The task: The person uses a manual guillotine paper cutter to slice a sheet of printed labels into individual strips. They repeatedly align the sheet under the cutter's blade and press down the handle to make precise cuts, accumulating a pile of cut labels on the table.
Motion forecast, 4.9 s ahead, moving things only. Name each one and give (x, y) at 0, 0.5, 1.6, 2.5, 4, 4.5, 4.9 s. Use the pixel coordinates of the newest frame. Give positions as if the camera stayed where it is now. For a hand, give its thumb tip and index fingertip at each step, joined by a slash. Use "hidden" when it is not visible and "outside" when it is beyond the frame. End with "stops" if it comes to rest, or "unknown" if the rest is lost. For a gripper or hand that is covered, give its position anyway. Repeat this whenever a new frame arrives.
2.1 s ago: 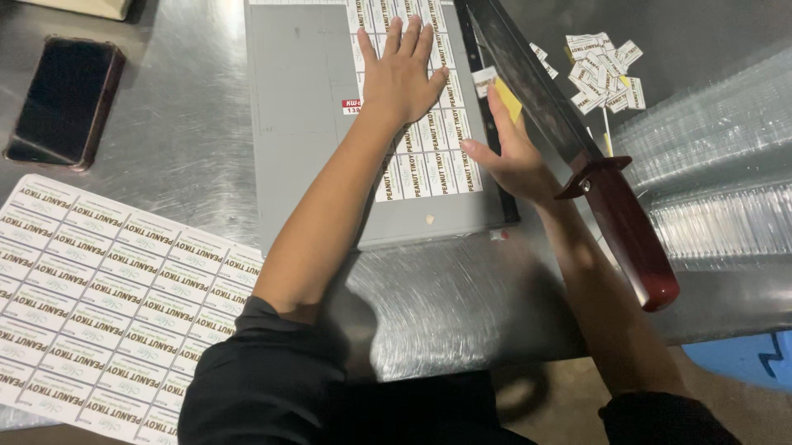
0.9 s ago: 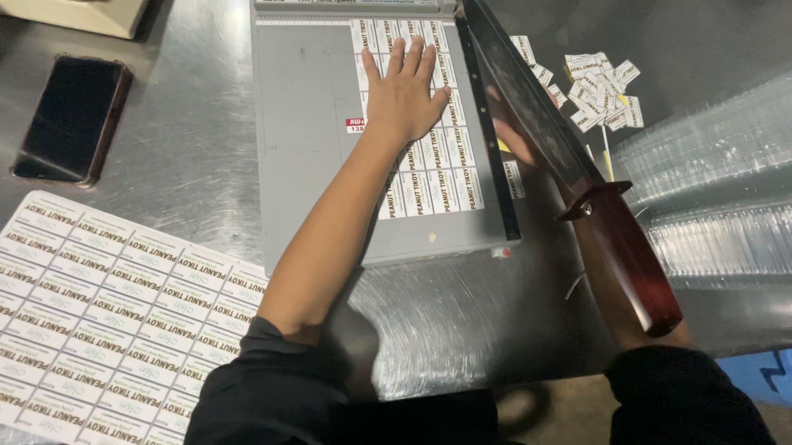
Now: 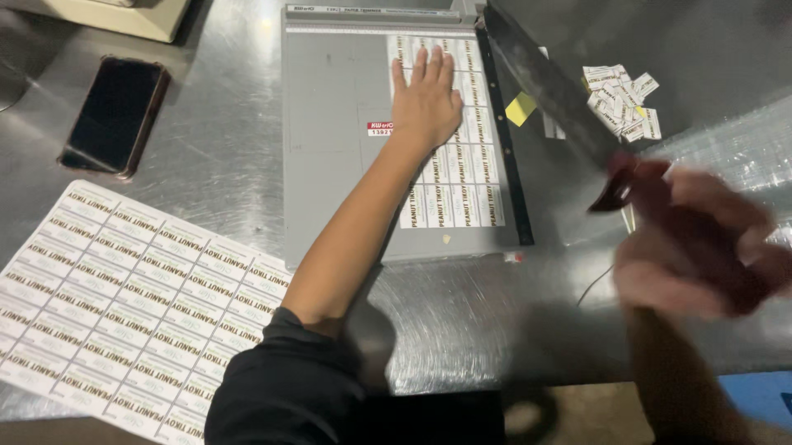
printed label sheet: (445, 133) (473, 120) (473, 115) (474, 116) (459, 116) (435, 121) (432, 121)
red-handled cutter blade arm: (613, 167) (632, 113) (583, 164) (556, 195) (592, 162) stops
left hand: (454, 93)/(443, 54) (474, 71)/(462, 33) (475, 62)/(462, 24) (477, 61)/(465, 24) (471, 58)/(456, 30) (429, 106)/(408, 49) (427, 135)/(400, 59)
right hand: (717, 302)/(732, 232) outside/(732, 179) (652, 265)/(644, 275) (582, 307)/(582, 307) (626, 270)/(676, 245) (504, 224)/(515, 151) (513, 180)/(537, 120)

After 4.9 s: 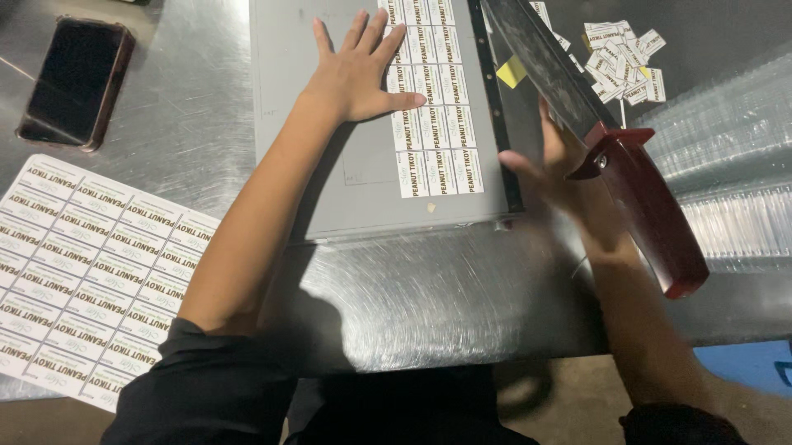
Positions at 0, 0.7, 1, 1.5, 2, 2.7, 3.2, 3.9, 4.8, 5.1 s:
printed label sheet: (428, 94) (427, 96) (427, 95) (442, 101) (474, 75) (477, 71) (480, 71) (482, 73) stops
red-handled cutter blade arm: (598, 133) (598, 133) (598, 133) (598, 133) (680, 8) (630, 69) (619, 91) (574, 144) (550, 170) (548, 174)
left hand: (422, 109)/(396, 25) (424, 110)/(397, 28) (423, 111)/(396, 29) (428, 137)/(406, 34) (462, 108)/(436, 8) (464, 95)/outside (466, 95)/outside (468, 95)/outside (470, 98)/(450, 3) unknown
right hand: (512, 157)/(539, 93) (511, 89)/(504, 52) (499, 67)/(501, 36) (605, 274)/(718, 231) outside/(762, 30) (741, 111)/(715, 150) (714, 154)/(693, 174) (616, 238)/(618, 244) (561, 270)/(570, 278) (546, 273)/(560, 286)

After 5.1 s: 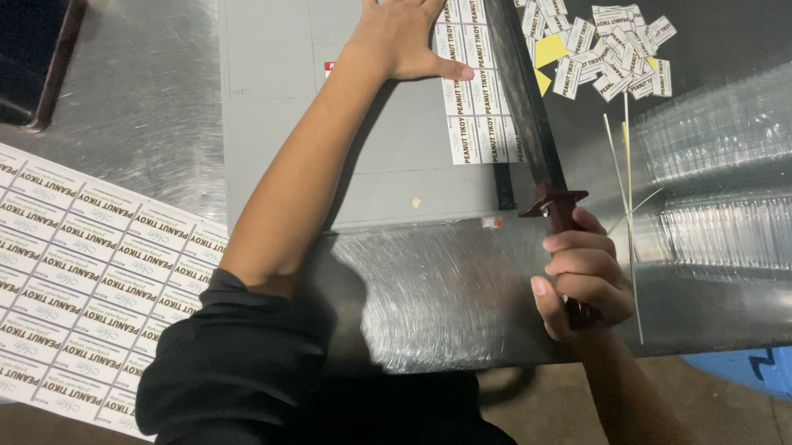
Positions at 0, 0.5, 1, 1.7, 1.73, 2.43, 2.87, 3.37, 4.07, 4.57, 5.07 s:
printed label sheet: (474, 66) (470, 68) (457, 65) (438, 62) (439, 62) (439, 56) (464, 73) (474, 64) (488, 55) stops
red-handled cutter blade arm: (546, 173) (539, 177) (511, 173) (608, 128) (608, 128) (608, 128) (608, 128) outside (665, 41) (665, 42) (613, 104)
right hand: (541, 277)/(555, 290) (532, 280)/(545, 291) (508, 282)/(521, 284) (536, 172)/(550, 125) (530, 165)/(539, 120) (483, 50)/(486, 8) (547, 171)/(598, 78) outside outside/(741, 146) outside/(744, 157) (680, 226)/(682, 237)

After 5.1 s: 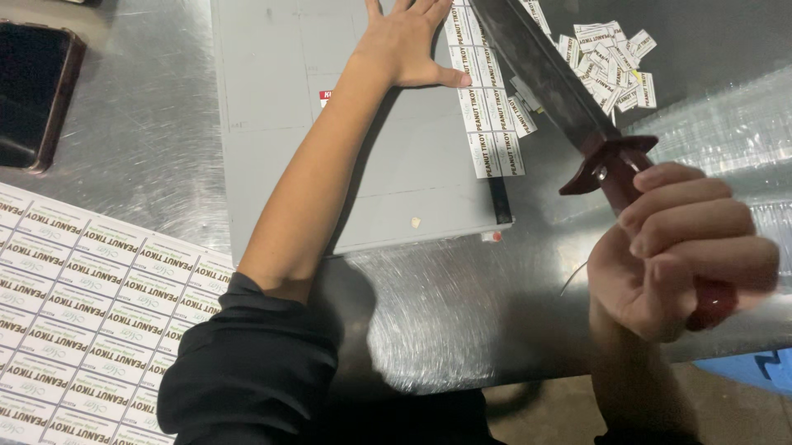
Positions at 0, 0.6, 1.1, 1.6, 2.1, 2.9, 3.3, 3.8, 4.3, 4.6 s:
printed label sheet: (481, 82) (476, 82) (473, 82) (474, 84) (460, 87) (439, 90) (383, 73) (337, 51) (377, 33) (379, 20)
red-handled cutter blade arm: (598, 142) (561, 175) (550, 182) (541, 188) (532, 193) (595, 133) (595, 133) (595, 133) (595, 133) (579, 137)
right hand: (670, 253)/(673, 264) (599, 296)/(596, 294) (565, 300)/(573, 301) (539, 299)/(558, 308) (527, 297)/(545, 308) (671, 186)/(695, 134) (477, 62)/(491, 35) (508, 117)/(512, 88) (619, 231)/(652, 184) (625, 248)/(624, 237)

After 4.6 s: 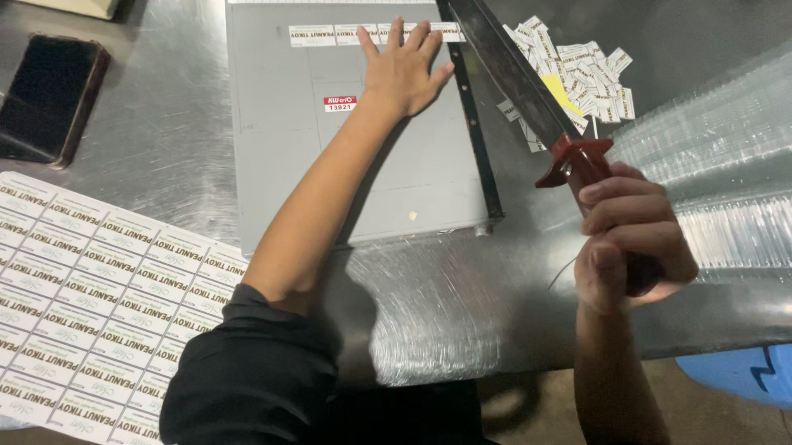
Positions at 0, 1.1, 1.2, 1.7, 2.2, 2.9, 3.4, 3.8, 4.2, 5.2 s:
printed label sheet: (376, 33) (376, 28) (375, 27) (374, 29) (397, 25) (400, 25) (401, 26) (399, 21) (416, 23) (418, 28)
red-handled cutter blade arm: (564, 142) (551, 160) (548, 163) (597, 112) (568, 141) (560, 152) (557, 160) (577, 140) (582, 119) (553, 160)
left hand: (448, 65)/(434, 29) (447, 58)/(433, 24) (446, 58)/(433, 24) (434, 52)/(413, 14) (439, 54)/(420, 20) (439, 52)/(423, 13) (441, 51)/(425, 13) (437, 48)/(420, 10) (438, 51)/(420, 20) (442, 52)/(430, 17)
right hand: (610, 246)/(609, 236) (570, 264)/(577, 264) (566, 272)/(572, 268) (708, 187)/(677, 194) (622, 231)/(616, 235) (602, 253)/(605, 253) (583, 262)/(587, 263) (676, 237)/(627, 231) (663, 205)/(653, 216) (588, 260)/(594, 258)

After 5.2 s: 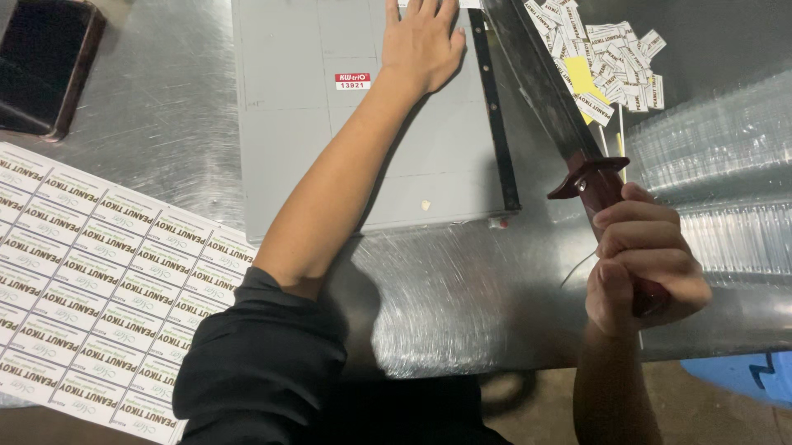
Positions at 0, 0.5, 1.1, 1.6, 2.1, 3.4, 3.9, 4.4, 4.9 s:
printed label sheet: (436, 4) outside (462, 3) (466, 3) (466, 5) (465, 5) hidden hidden hidden
red-handled cutter blade arm: (579, 153) (602, 137) (595, 134) (585, 148) (576, 152) (641, 107) (646, 97) stops
pile of cut labels: (604, 64) (604, 64) (604, 64) (604, 64) (604, 64) (604, 64) (604, 64) (604, 64) (553, 80)
left hand: (460, 31)/outside (457, 30)/outside (455, 36)/(450, 6) (457, 35)/(452, 3) (455, 33)/(453, 9) (462, 37)/(460, 12) (445, 28)/(439, 16) (446, 33)/(443, 19) (449, 40)/(444, 24)
right hand: (610, 262)/(615, 260) (696, 256)/(645, 236) (661, 230)/(651, 235) (627, 254)/(627, 257) (612, 258)/(612, 260) (746, 198)/(702, 203) (697, 65)/(703, 31) (492, 50)/(487, 25) (486, 20)/(493, 8)

